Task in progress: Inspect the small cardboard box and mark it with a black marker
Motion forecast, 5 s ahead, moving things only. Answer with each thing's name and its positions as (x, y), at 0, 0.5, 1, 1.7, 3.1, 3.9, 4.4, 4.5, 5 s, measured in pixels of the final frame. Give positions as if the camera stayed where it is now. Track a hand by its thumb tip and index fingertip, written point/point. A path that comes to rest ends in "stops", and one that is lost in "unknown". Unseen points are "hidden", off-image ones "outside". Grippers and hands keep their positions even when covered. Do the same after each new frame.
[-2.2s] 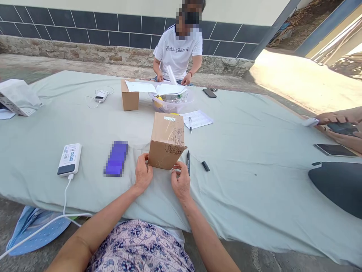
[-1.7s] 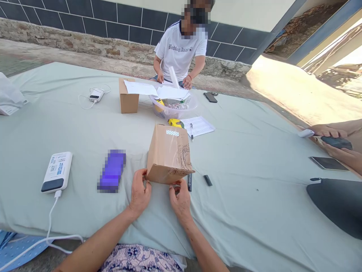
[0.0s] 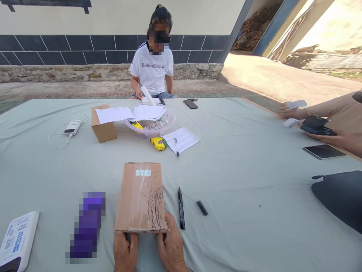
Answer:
small cardboard box with black scribbles: (142, 198) (145, 191) (147, 189) (136, 235) (137, 262) (132, 248) (136, 229) (135, 231) (145, 249)
left hand: (131, 228)/(127, 220) (132, 227)/(128, 216) (132, 232)/(129, 217) outside/(114, 253) outside/(110, 260) outside/(108, 246) outside/(113, 231) outside/(111, 233) outside/(113, 241)
right hand: (163, 228)/(157, 214) (162, 229)/(157, 214) (160, 231)/(156, 217) outside/(164, 249) outside outside/(153, 256) (160, 269)/(157, 237) outside/(159, 240) outside

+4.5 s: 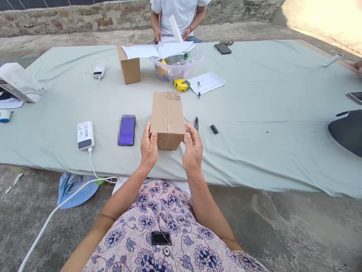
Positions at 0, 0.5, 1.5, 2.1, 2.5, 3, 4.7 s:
small cardboard box with black scribbles: (168, 119) (176, 126) (177, 134) (174, 144) (169, 136) (169, 124) (176, 129)
left hand: (155, 130)/(151, 121) (156, 136)/(151, 128) (167, 154)/(159, 132) (148, 155)/(148, 132) (136, 137)/(138, 127) (141, 132)/(144, 130) unknown
right hand: (187, 133)/(185, 124) (171, 142)/(171, 136) (178, 139)/(193, 123) (210, 129)/(207, 125) (212, 129)/(205, 124) (175, 141)/(208, 120) (180, 140)/(176, 131)

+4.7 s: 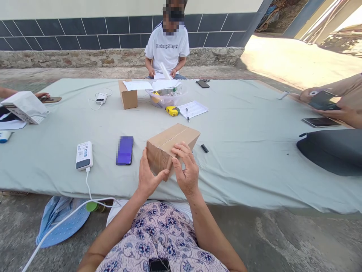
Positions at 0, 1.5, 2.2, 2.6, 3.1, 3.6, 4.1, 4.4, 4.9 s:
small cardboard box with black scribbles: (171, 148) (163, 149) (170, 145) (165, 143) (165, 151) (165, 151) (163, 150) (163, 150) (159, 148)
right hand: (175, 158)/(171, 150) (196, 151)/(190, 146) (169, 162)/(196, 142) (160, 170)/(182, 144) (179, 159)/(181, 144) (177, 160)/(179, 145) (171, 161)/(173, 146) (169, 161)/(171, 146) (169, 161)/(167, 148)

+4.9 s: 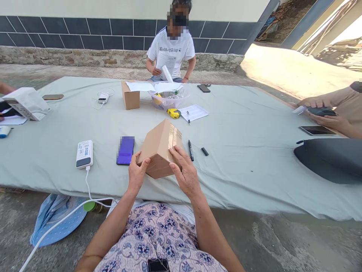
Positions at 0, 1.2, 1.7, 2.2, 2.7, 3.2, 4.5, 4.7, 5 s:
small cardboard box with black scribbles: (161, 149) (160, 150) (162, 148) (164, 148) (169, 151) (169, 149) (166, 153) (165, 153) (163, 154)
left hand: (147, 156)/(141, 152) (136, 151)/(145, 152) (146, 157)/(142, 154) unknown
right hand: (171, 163)/(169, 149) (155, 178)/(167, 150) (159, 172)/(166, 152) (156, 171)/(161, 155) (163, 168)/(176, 151) (197, 161)/(199, 147) (171, 163)/(192, 151) (170, 163)/(191, 153) (181, 159)/(189, 152)

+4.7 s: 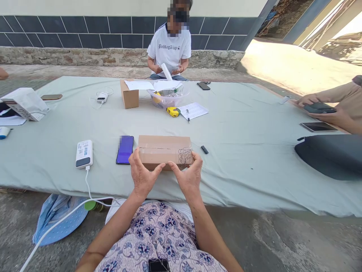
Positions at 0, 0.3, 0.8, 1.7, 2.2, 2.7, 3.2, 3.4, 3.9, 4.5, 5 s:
small cardboard box with black scribbles: (165, 152) (163, 153) (161, 152) (163, 143) (172, 148) (169, 149) (158, 145) (159, 144) (156, 141) (158, 142) (169, 143)
left hand: (164, 163)/(138, 147) (151, 157)/(133, 145) (139, 154)/(131, 146) (134, 152)/(133, 149) (145, 158)/(149, 159) (154, 163)/(148, 150) (145, 155)/(145, 153) (143, 154)/(145, 154) (142, 155)/(143, 158) (153, 160)/(150, 157) (155, 161)/(146, 151)
right hand: (170, 161)/(190, 151) (181, 158)/(188, 151) (186, 158)/(187, 150) (192, 157)/(192, 150) (192, 158)/(195, 147) (188, 162)/(188, 151) (176, 162)/(175, 153) (177, 162)/(175, 152) (174, 163)/(174, 154) (178, 162)/(176, 156) (178, 164)/(175, 158)

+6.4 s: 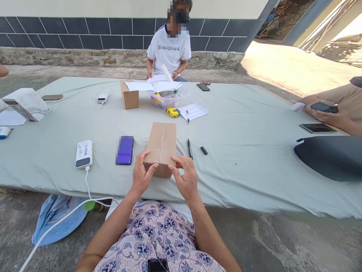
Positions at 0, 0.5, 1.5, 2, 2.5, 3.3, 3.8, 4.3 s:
small cardboard box with black scribbles: (161, 149) (158, 147) (156, 144) (166, 146) (166, 145) (176, 155) (173, 155) (176, 159)
left hand: (156, 163)/(148, 152) (149, 162)/(142, 151) (138, 159)/(134, 150) (146, 161)/(146, 157) (149, 161)/(148, 160) (154, 169)/(151, 159) (154, 169)/(149, 163) (160, 176)/(153, 171)
right hand: (171, 164)/(171, 158) (169, 164)/(167, 155) (171, 166)/(172, 156) (178, 166)/(183, 155) (180, 165)/(181, 156) (196, 170)/(197, 158) (190, 167)/(193, 161) (185, 153)/(191, 138)

